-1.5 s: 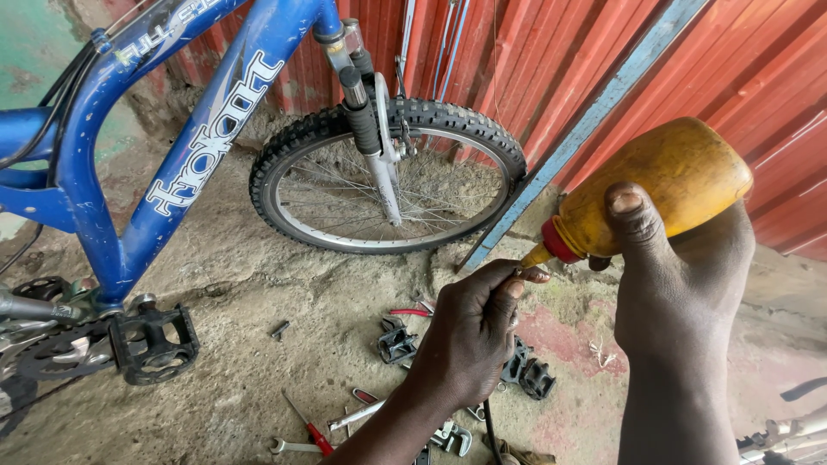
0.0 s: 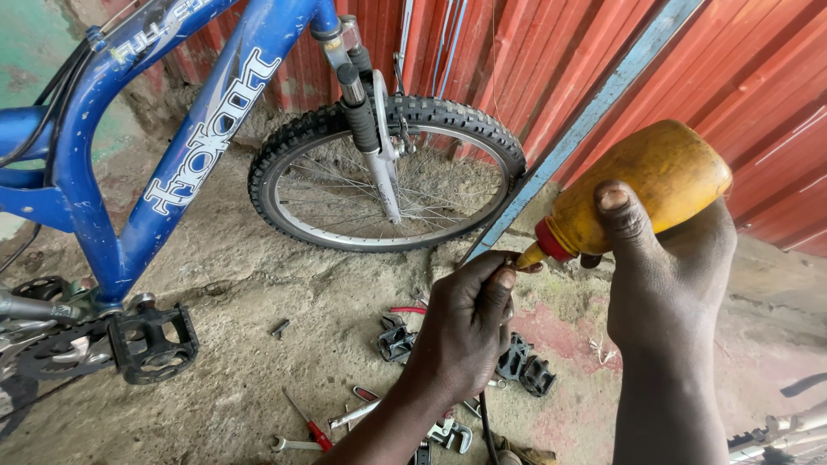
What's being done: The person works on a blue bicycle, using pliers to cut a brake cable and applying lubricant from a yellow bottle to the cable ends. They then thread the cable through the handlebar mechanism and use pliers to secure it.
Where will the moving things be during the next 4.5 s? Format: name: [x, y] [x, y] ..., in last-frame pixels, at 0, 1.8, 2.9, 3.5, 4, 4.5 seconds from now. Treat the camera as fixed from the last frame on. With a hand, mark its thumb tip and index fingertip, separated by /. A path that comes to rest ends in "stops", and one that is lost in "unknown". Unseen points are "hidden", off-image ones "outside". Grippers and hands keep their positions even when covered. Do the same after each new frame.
yellow oil bottle with red cap: [633, 192] hidden hidden [528, 401] [528, 401] [538, 199]
black cable housing: [485, 416] hidden hidden hidden [420, 175] [388, 73]
thin steel brake cable: [492, 54] [492, 54] [464, 28] [479, 61] [489, 84] [489, 84]
left hand: [509, 269]/[532, 281] [362, 193]/[384, 196] [366, 166]/[394, 170] [470, 14]/[465, 18] [435, 80]/[451, 86] outside
right hand: [611, 187]/[623, 187] [490, 277]/[477, 285] [467, 158]/[443, 163] [475, 334]/[470, 333] [502, 398]/[544, 416] [526, 199]/[555, 199]

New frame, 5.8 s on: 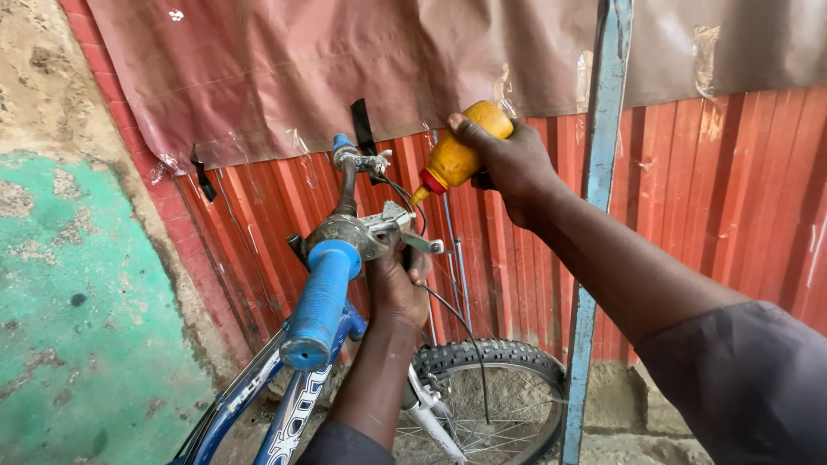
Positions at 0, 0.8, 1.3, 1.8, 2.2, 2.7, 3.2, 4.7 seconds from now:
yellow oil bottle with red cap: [463, 150] [492, 142] [478, 131] [447, 136] [421, 140] [425, 151] [431, 163] outside
black cable housing: [459, 316] [481, 307] [508, 298] [474, 310] [471, 321] [471, 329] [470, 338] outside
left hand: [399, 222]/[412, 231] [413, 211]/[416, 202] [404, 216]/[413, 210] [407, 228]/[420, 236] [410, 228]/[425, 225] [410, 236]/[412, 242] [412, 249]/[414, 242] [423, 391]/[428, 387]
right hand: [443, 115]/[467, 136] [467, 109]/[492, 127] [445, 104]/[469, 121] [407, 123]/[444, 124] [376, 135]/[421, 117] [382, 141]/[424, 129] [392, 150]/[431, 146] outside

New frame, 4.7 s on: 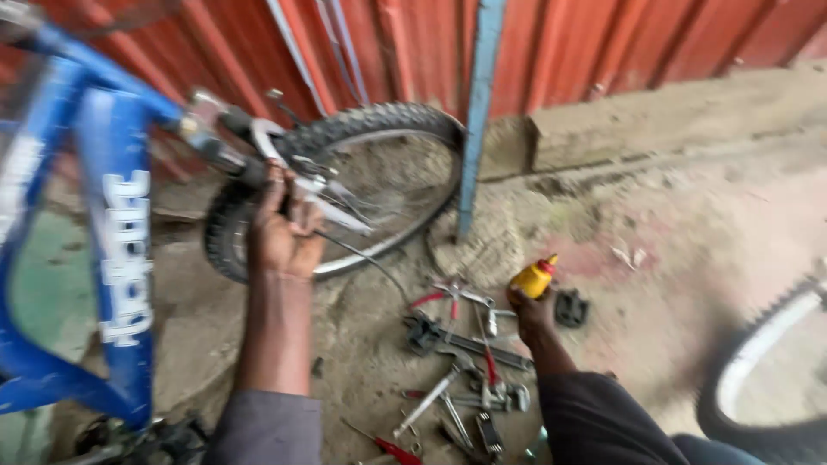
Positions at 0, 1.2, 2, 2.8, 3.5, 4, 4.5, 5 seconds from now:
yellow oil bottle with red cap: [532, 279] [565, 403] stops
black cable housing: [357, 252] hidden hidden [193, 363] [277, 365] [336, 366] [343, 343] [330, 357]
thin steel brake cable: hidden [251, 95] [243, 85] [237, 109] [261, 111] [281, 109] [273, 110] [270, 103]
left hand: [278, 169]/[283, 163] [333, 250]/[334, 244] [339, 262]/[336, 249] [315, 269]/[288, 253] [317, 204]/[313, 200] [349, 271]/[351, 242] [350, 253]/[343, 238] [343, 269]/[358, 246]
right hand: [511, 281]/[529, 276] [374, 307]/[372, 325] [387, 317]/[388, 338] [371, 321]/[379, 345] [372, 316]/[378, 338] [385, 330]/[388, 362] [375, 341]/[384, 375] [374, 348]/[383, 374]

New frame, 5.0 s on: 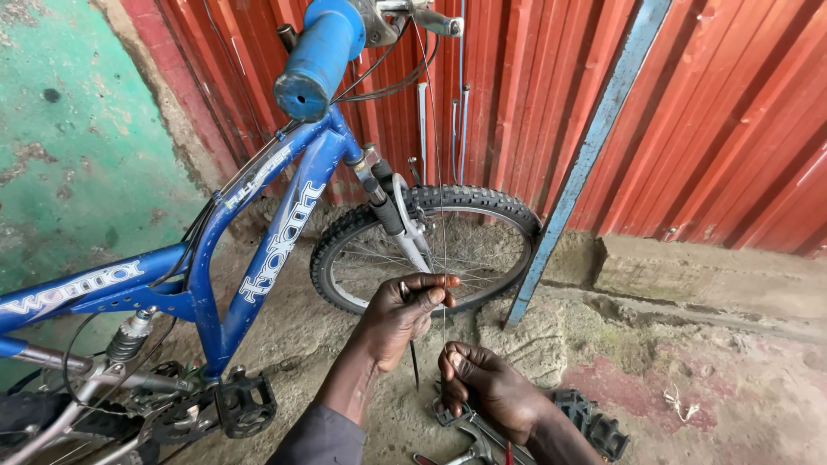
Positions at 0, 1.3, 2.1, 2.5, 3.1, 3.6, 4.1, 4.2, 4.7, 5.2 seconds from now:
black cable housing: [413, 353] [432, 308] hidden hidden hidden hidden hidden hidden hidden hidden
thin steel brake cable: [441, 181] [456, 159] [566, 142] [587, 152] [604, 154] [603, 154] [606, 156] [607, 156] [599, 159] [591, 161]
left hand: [444, 294]/[456, 283] [454, 295]/[455, 293] [450, 332]/[468, 317] [442, 314]/[463, 312] [447, 308]/[469, 314] [447, 310]/[469, 316] [447, 307]/[469, 313] [445, 305]/[467, 311] [449, 316]/[468, 322] [464, 322]/[491, 320]
right hand: [449, 355]/[447, 378] [478, 308]/[462, 317] [541, 274]/[531, 263] [538, 269]/[533, 258] [529, 273]/[526, 263] [528, 273]/[525, 264] [525, 276]/[521, 266] [520, 278]/[516, 268] [514, 277]/[510, 272] [526, 271]/[520, 265]

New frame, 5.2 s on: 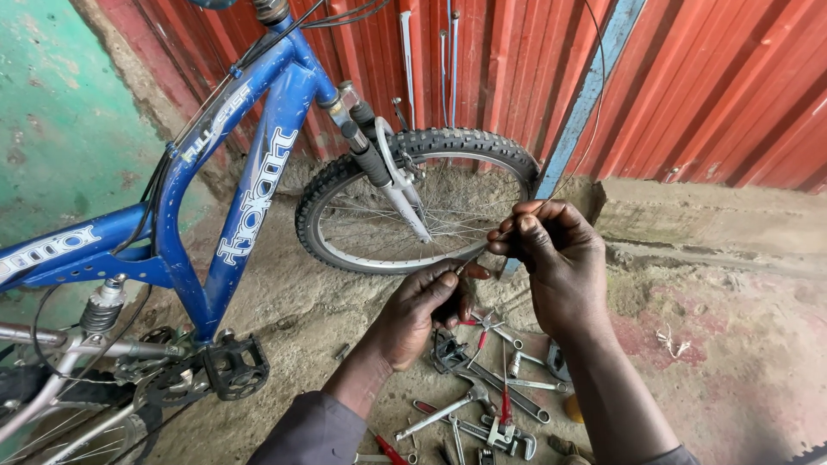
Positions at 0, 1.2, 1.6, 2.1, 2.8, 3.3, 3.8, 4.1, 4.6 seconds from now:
black cable housing: hidden hidden [337, 311] [321, 297] [325, 301] [329, 287] [331, 283] [308, 286] [316, 291]
thin steel brake cable: [603, 80] [566, 107] [528, 127] [524, 123] [513, 109] [484, 45] [442, 71] [477, 58] [478, 48]
left hand: [456, 275]/[485, 272] [438, 269]/[456, 283] [435, 280]/[450, 284] [429, 283]/[446, 272] [422, 280]/[437, 284] [426, 249]/[435, 263] [414, 236]/[426, 250] [383, 226]/[402, 236] [389, 226]/[409, 235]
right hand: [524, 217]/[517, 210] [490, 243]/[499, 227] [475, 255]/[475, 251] [476, 261]/[481, 261] [468, 264]/[475, 257] [449, 225]/[455, 233] [407, 203]/[422, 210] [437, 205]/[451, 210] [422, 212]/[434, 203]

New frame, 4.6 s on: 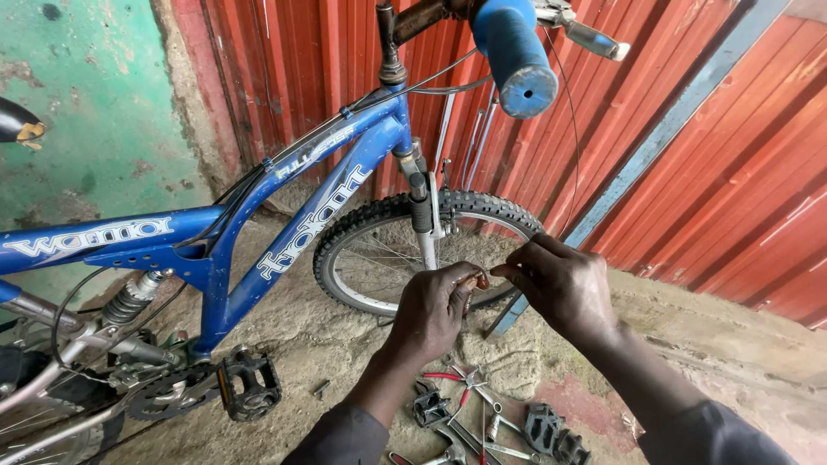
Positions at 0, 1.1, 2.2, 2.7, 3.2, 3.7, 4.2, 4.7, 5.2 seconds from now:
thin steel brake cable: [576, 155] [567, 161] [577, 153] [553, 161] [562, 157] [549, 164] [547, 163] [539, 159] [534, 160]
left hand: [466, 276]/[481, 288] [470, 282]/[479, 292] [476, 279]/[490, 290] [468, 278]/[481, 287] [471, 277]/[485, 284] [469, 275]/[484, 282] [478, 267]/[491, 279] [467, 262]/[481, 276] [468, 259]/[482, 272]
right hand: [496, 270]/[508, 265] [493, 274]/[494, 272] [512, 267]/[519, 271] [507, 261]/[512, 264] [506, 253]/[510, 253] [502, 258]/[506, 261] [499, 259]/[502, 257] [495, 250]/[497, 246] [499, 243]/[497, 238]

